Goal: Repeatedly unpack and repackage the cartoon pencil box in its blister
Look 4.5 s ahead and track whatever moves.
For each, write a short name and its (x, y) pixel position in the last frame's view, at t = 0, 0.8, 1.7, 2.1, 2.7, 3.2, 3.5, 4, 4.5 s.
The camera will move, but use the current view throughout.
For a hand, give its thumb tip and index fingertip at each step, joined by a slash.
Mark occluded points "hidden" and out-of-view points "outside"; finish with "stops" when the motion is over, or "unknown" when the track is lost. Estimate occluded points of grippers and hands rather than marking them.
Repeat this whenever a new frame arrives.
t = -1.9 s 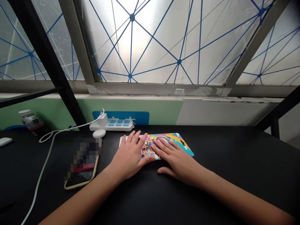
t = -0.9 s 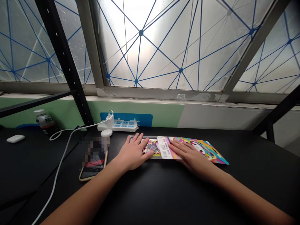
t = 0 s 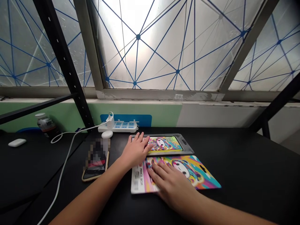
colorful cartoon backing card: (172, 174) (165, 159) stops
green cartoon pencil box: (159, 144) (156, 143) (158, 142) (169, 145) (166, 173) (169, 177) (167, 174) (162, 170) (161, 174)
left hand: (152, 144)/(149, 137) (153, 146)/(149, 136) (148, 142)/(144, 130) (151, 149)/(152, 141) (141, 185)/(139, 159) (141, 187)/(131, 153) (140, 183)/(134, 157) (139, 175)/(136, 171) (137, 173)/(136, 162)
right hand: (156, 187)/(147, 172) (167, 140)/(168, 138) (169, 148)/(171, 137) (186, 153)/(185, 146) (191, 196)/(186, 169) (190, 150)/(188, 151) (201, 174)/(189, 164) (186, 164)/(184, 154) (172, 169)/(171, 159)

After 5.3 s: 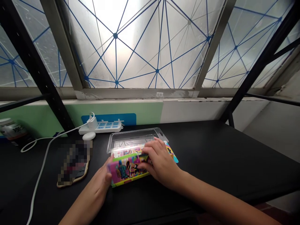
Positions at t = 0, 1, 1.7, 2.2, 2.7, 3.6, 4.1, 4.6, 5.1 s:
colorful cartoon backing card: (140, 154) (140, 154) (140, 154) (140, 154) (140, 154) (143, 170) (145, 174) (165, 170) (172, 175)
green cartoon pencil box: (137, 167) (145, 152) (150, 130) (147, 138) (145, 151) (143, 156) (130, 158) stops
left hand: (112, 171)/(113, 155) (107, 176)/(109, 149) (131, 146)/(121, 128) (129, 139)/(123, 129) (127, 143)/(119, 130) (138, 137)/(131, 128) (137, 139)/(131, 133) (131, 136)/(129, 137) (135, 136)/(130, 140)
right hand: (138, 162)/(140, 155) (174, 160)/(168, 149) (170, 144)/(165, 132) (158, 136)/(155, 128) (157, 140)/(154, 132) (145, 161)/(145, 158) (142, 189)/(130, 164) (154, 157)/(153, 154) (155, 152)/(159, 149)

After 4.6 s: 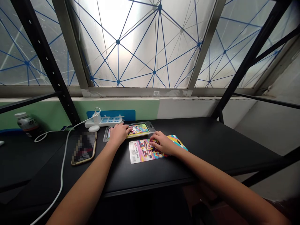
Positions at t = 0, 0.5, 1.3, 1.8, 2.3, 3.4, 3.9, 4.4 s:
colorful cartoon backing card: (157, 148) (162, 152) (173, 134) (172, 134) (163, 137) (143, 137) (142, 131) (141, 140)
green cartoon pencil box: (130, 131) (130, 131) (129, 133) (128, 133) (134, 134) hidden (142, 127) (140, 135)
clear plastic blister tray: (130, 131) (130, 131) (129, 135) (129, 135) (135, 136) (140, 139) (142, 126) (140, 135)
left hand: (131, 128)/(129, 129) (135, 128)/(130, 132) (136, 132)/(136, 131) (136, 132)/(135, 132) (135, 123)/(136, 123) (131, 127)/(129, 127) (135, 128)/(133, 127) (138, 135)/(135, 127)
right hand: (150, 144)/(149, 143) (151, 140)/(155, 138) (160, 128)/(164, 130) (160, 126)/(164, 129) (152, 128)/(155, 132) (131, 134)/(134, 129) (151, 128)/(153, 125) (153, 142)/(145, 130)

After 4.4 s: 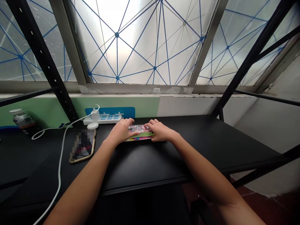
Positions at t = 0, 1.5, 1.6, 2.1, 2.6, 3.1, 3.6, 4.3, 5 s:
colorful cartoon backing card: (141, 137) (144, 129) (144, 129) (161, 129) (163, 129) (180, 124) (143, 143) (139, 132) (139, 132)
green cartoon pencil box: (140, 132) hidden hidden (137, 127) (137, 127) (137, 127) (137, 127) (137, 127) (134, 125)
clear plastic blister tray: (140, 132) hidden hidden (136, 127) stops
left hand: (138, 132)/(134, 124) (139, 133)/(134, 121) (137, 131)/(131, 120) (135, 130)/(130, 122) (137, 130)/(132, 123) (131, 128)/(128, 123) (134, 128)/(133, 124) (133, 128)/(133, 125) (128, 126)/(124, 119)
right hand: (153, 139)/(145, 127) (138, 140)/(135, 127) (137, 141)/(134, 127) (157, 137)/(155, 127) (154, 135)/(148, 126) (173, 125)/(163, 117) (126, 158)/(126, 143) (141, 130)/(142, 124) (141, 130)/(143, 121)

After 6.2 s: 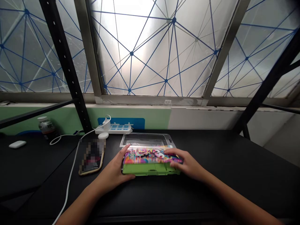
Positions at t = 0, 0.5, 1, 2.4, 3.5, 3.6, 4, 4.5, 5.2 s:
green cartoon pencil box: (151, 162) (153, 162) (152, 158) (149, 156) (151, 158) (150, 157) (151, 132) (148, 137) (142, 139)
left hand: (132, 176)/(130, 145) (135, 173)/(130, 152) (133, 160)/(131, 157) (133, 164)/(133, 152) (124, 154)/(124, 144) (129, 159)/(123, 143) (139, 129)/(132, 123) (137, 135)/(133, 132) (140, 141)/(139, 139)
right hand: (169, 163)/(165, 154) (175, 163)/(168, 153) (169, 152)/(169, 144) (147, 149)/(148, 146) (170, 164)/(167, 147) (169, 169)/(168, 148) (166, 141)/(167, 127) (159, 141)/(159, 133) (151, 175)/(142, 157)

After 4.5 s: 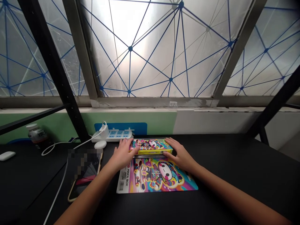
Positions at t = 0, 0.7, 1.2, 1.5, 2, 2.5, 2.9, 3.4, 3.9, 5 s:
colorful cartoon backing card: (156, 174) (157, 166) (164, 189) (174, 182) (196, 159) (198, 159) (202, 157) (201, 160) (197, 163) (157, 159)
green cartoon pencil box: (151, 147) (144, 150) (144, 150) (144, 150) (144, 155) (143, 155) (143, 155) (143, 155) (151, 160) hidden
clear plastic blister tray: (151, 151) (151, 151) (151, 151) (151, 151) (145, 156) (145, 156) (145, 156) (145, 156) (153, 161) hidden
left hand: (139, 147)/(134, 141) (142, 153)/(141, 150) (143, 153)/(143, 146) (141, 153)/(141, 152) (142, 154)/(141, 151) (142, 156)/(142, 150) (143, 156)/(144, 151) (143, 156)/(143, 150) (139, 144)/(139, 140) (129, 147)/(128, 139)
right hand: (164, 153)/(164, 141) (158, 207)/(145, 176) (155, 181)/(159, 177) (166, 160)/(172, 159) (183, 147)/(191, 152) (175, 149)/(177, 148) (178, 147)/(181, 147) (176, 147)/(180, 148) (174, 151)/(177, 151) (157, 149)/(158, 143)

